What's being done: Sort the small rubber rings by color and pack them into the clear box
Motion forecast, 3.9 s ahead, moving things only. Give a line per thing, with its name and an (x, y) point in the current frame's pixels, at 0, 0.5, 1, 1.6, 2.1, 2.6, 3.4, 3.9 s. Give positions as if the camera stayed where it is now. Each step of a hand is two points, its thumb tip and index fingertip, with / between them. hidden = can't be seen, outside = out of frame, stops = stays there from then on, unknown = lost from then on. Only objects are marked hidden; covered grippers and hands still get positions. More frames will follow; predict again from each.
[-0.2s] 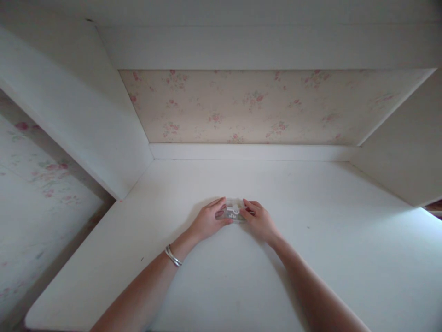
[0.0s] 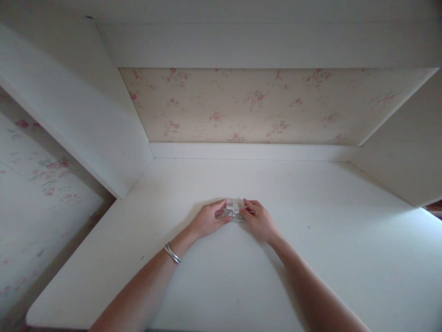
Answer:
left hand: (232, 220)/(230, 199) (229, 212)/(230, 200) (228, 212)/(230, 200) (228, 212)/(231, 201) (228, 212)/(231, 202) (231, 224)/(231, 202) (233, 227)/(230, 199) (232, 229)/(228, 198)
right hand: (242, 208)/(240, 201) (242, 208)/(240, 200) (242, 209)/(241, 198) (242, 209)/(238, 199) (241, 210)/(235, 204) (241, 210)/(237, 201) (240, 211)/(234, 204) (248, 202)/(247, 196)

